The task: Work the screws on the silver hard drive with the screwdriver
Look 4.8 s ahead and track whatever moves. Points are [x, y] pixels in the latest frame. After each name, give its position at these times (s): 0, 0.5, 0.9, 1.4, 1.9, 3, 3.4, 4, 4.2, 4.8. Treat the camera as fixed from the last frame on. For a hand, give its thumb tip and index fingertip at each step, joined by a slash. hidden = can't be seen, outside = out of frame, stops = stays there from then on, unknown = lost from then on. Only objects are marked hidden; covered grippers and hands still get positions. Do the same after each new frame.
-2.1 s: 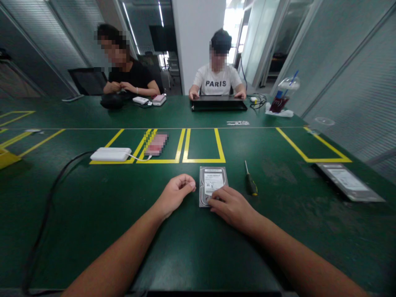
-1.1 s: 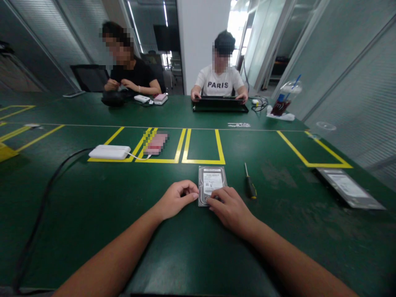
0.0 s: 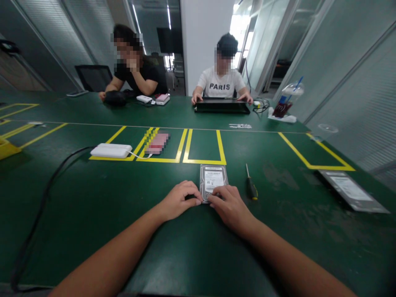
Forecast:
black and yellow screwdriver: [251, 186] [251, 186] [251, 186] [249, 179] [248, 178] [239, 179] [233, 183] [222, 179] [217, 177] [212, 180]
right hand: [213, 202]/[208, 200] [214, 199]/[208, 196] [213, 201]/[209, 196] [242, 183]/[244, 180] [247, 184]/[249, 181] [248, 169]/[243, 168] [243, 176]/[235, 172] [225, 175]/[226, 163] [220, 172]/[219, 163] [216, 176]/[215, 169]

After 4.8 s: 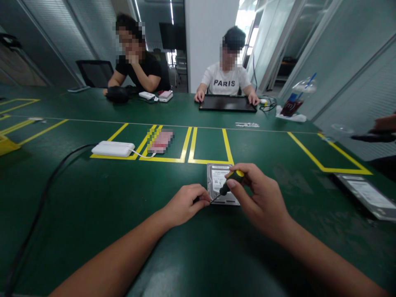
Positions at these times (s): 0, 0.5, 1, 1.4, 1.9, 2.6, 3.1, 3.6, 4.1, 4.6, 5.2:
black and yellow screwdriver: [228, 186] [228, 185] [229, 184] [228, 184] [225, 184] [220, 185] [217, 187] [219, 185] stops
right hand: [230, 181]/[229, 172] [231, 180]/[230, 172] [229, 181]/[229, 171] [229, 181]/[228, 172] [224, 183]/[225, 173] [221, 182]/[219, 174] [212, 187]/[221, 183] [219, 185]/[217, 177] stops

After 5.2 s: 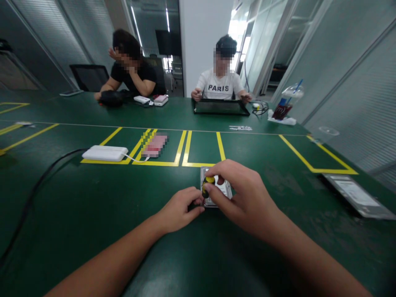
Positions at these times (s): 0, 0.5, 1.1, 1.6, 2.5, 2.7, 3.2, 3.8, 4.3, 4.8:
left hand: [202, 208]/[200, 206] [203, 208]/[207, 206] [203, 208]/[207, 206] [204, 208]/[209, 206] [203, 208]/[205, 206] [201, 207]/[201, 205] stops

